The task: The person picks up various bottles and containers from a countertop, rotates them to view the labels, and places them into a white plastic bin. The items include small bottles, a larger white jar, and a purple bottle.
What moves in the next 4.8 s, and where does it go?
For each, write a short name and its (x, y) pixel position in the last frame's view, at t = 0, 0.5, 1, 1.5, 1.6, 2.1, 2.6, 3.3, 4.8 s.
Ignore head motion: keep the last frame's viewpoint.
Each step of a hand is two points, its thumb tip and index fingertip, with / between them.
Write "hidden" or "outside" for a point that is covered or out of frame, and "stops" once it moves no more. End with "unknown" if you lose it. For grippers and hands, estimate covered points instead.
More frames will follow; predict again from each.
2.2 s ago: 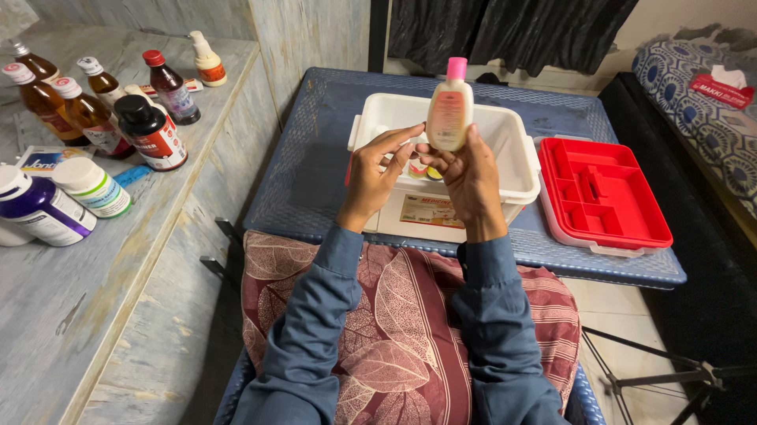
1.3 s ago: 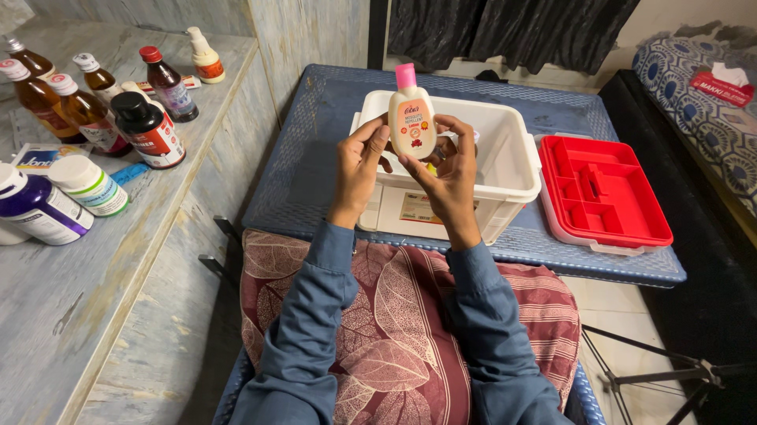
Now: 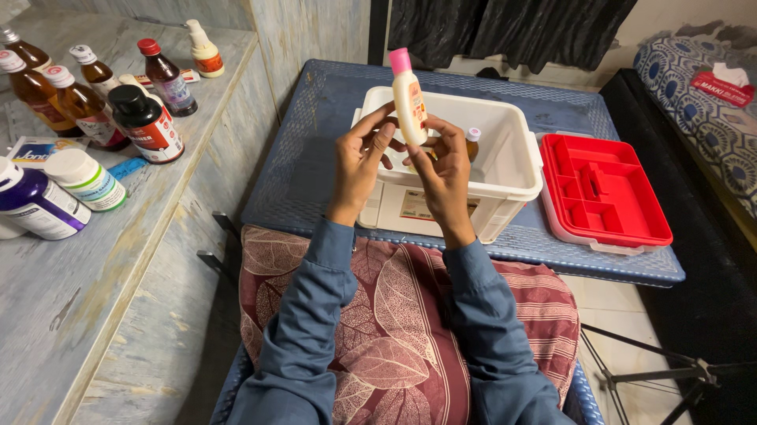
cream lotion bottle with pink cap: (409, 103) (420, 103) (426, 103) (430, 94) (428, 97) (408, 113) (432, 109) (483, 79) (479, 145)
amber bottle with blue label: (471, 145) (471, 145) (471, 145) (471, 145) (471, 145) (471, 145) (471, 145) (471, 145) (456, 151)
left hand: (392, 125)/(399, 102) (401, 131)/(409, 109) (400, 133)/(408, 111) (402, 132)/(409, 108) (401, 130)/(408, 107) (390, 126)/(396, 110) (417, 119)/(421, 108) (470, 91)/(470, 85) (461, 140)/(463, 136)
right hand: (412, 148)/(427, 122) (451, 132)/(427, 125) (452, 134)/(422, 126) (446, 135)/(438, 118) (427, 143)/(435, 121) (395, 157)/(429, 125) (456, 123)/(475, 101) (498, 69)/(500, 34) (484, 145)/(491, 131)

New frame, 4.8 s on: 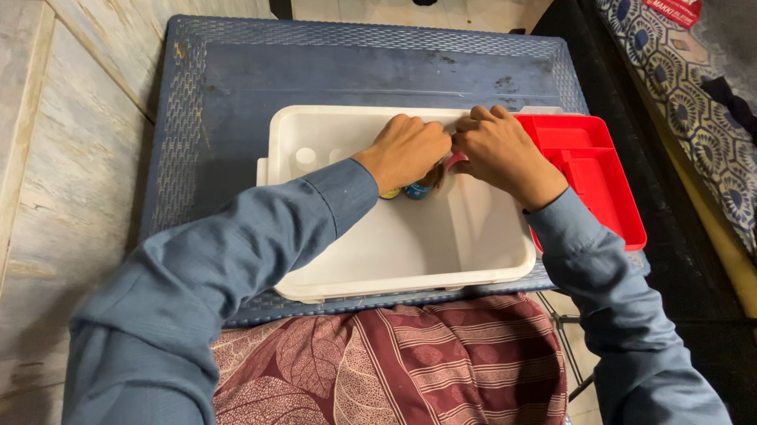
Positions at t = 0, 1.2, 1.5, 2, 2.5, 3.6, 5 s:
cream lotion bottle with pink cap: (448, 172) (447, 180) (449, 191) stops
dark bottle with yellow label: (390, 192) (390, 192) (390, 192) (387, 181) (398, 180) stops
left hand: (424, 159)/(425, 154) (422, 165)/(428, 156) (376, 155)/(375, 155) (332, 156)/(335, 158) (327, 157)/(332, 157) (337, 160)/(336, 155) (333, 164)/(331, 153)
right hand: (455, 170)/(462, 152) (455, 166)/(456, 147) (431, 167)/(423, 143) (404, 161)/(402, 160) (422, 174)/(410, 159) (385, 168)/(372, 157) (405, 156)/(410, 155)

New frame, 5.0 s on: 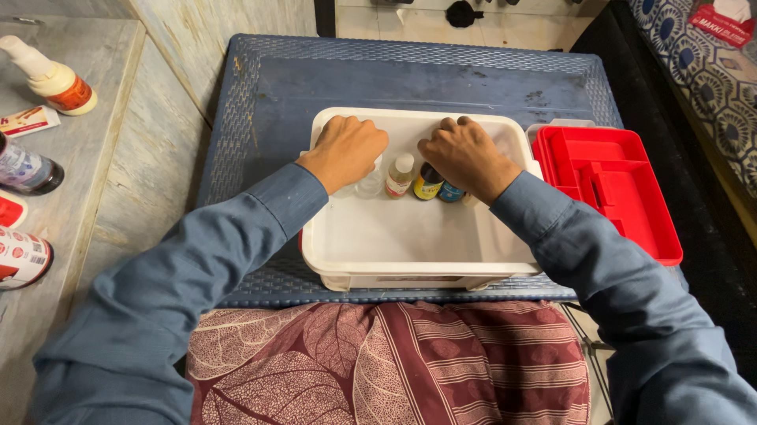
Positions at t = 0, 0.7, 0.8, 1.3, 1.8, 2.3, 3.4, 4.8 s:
black supplement bottle with red label: (20, 259) (20, 259) (20, 259) (20, 259) (20, 259) (20, 259) (20, 259) outside
left hand: (368, 162)/(367, 151) (369, 167)/(368, 152) (369, 167)/(367, 153) (364, 160)/(366, 157) (383, 163)/(372, 154) (415, 217)/(415, 189) (160, 320)/(142, 284) outside
right hand: (436, 156)/(440, 156) (450, 161)/(443, 150) (457, 151)/(455, 148) (465, 155)/(462, 157) (469, 168)/(466, 147) (466, 222)/(480, 190) (194, 343)/(194, 312) outside

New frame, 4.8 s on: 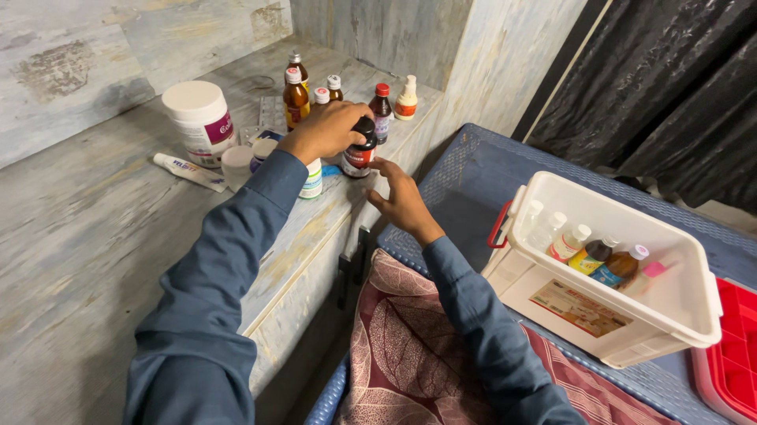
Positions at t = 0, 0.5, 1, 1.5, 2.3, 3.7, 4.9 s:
black supplement bottle with red label: (360, 148) (432, 149) (606, 201) (650, 260) (649, 256) (619, 252) (634, 251)
left hand: (364, 141)/(370, 119) (439, 123)/(446, 109) (651, 173)/(654, 160) (674, 238)/(681, 216) (657, 273)/(650, 230) (631, 261)/(628, 228) (629, 259)/(633, 230)
right hand: (365, 192)/(369, 162) (436, 173)/(450, 140) (637, 231)/(636, 197) (700, 300)/(665, 267) (706, 288)/(645, 261) (594, 288)/(667, 280) (615, 295)/(682, 295)

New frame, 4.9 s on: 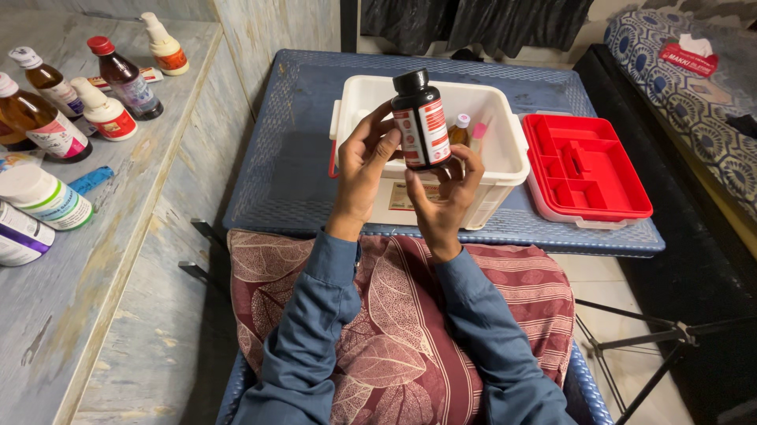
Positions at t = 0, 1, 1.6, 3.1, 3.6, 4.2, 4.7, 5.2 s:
black supplement bottle with red label: (421, 120) (424, 123) (422, 124) (427, 129) (427, 128) (428, 127) (428, 128) (429, 135)
left hand: (396, 133)/(397, 102) (409, 141)/(404, 100) (406, 140)/(400, 104) (404, 137)/(401, 113) stops
right hand: (407, 172)/(454, 146) (456, 159)/(409, 155) (455, 162)/(412, 153) (453, 165)/(429, 150) (455, 165)/(428, 152) (455, 159)/(404, 155) (455, 159)/(404, 157) (457, 161)/(408, 166)

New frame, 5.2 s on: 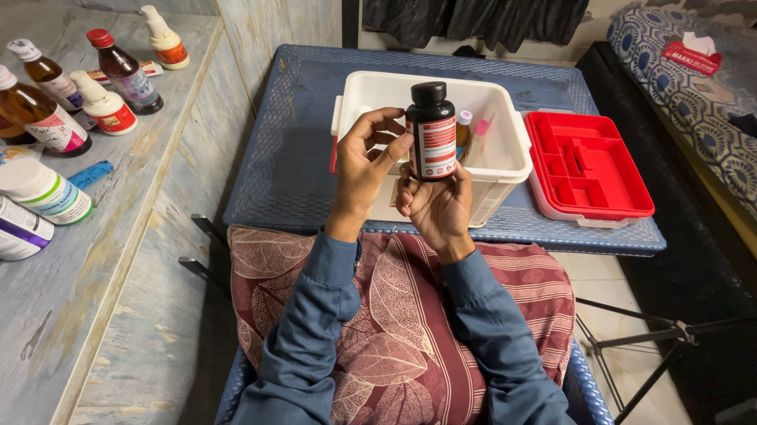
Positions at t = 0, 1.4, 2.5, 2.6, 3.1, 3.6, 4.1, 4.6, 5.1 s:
black supplement bottle with red label: (431, 132) (422, 135) (422, 148) (416, 141) (396, 145) (383, 159) (388, 161) (392, 162) (398, 158)
left hand: (410, 138)/(403, 114) (405, 143)/(402, 108) (418, 183)/(411, 122) (414, 171)/(401, 112) (395, 145)/(382, 92) (383, 141)/(383, 106) (385, 143)/(394, 133) (405, 153)/(410, 112) (398, 159)/(410, 113)
right hand: (459, 159)/(409, 164) (418, 180)/(443, 144) (408, 180)/(445, 145) (402, 182)/(440, 147) (398, 188)/(421, 155) (392, 199)/(409, 159) (385, 194)/(418, 151) (387, 195)/(419, 153) (395, 194)/(422, 149)

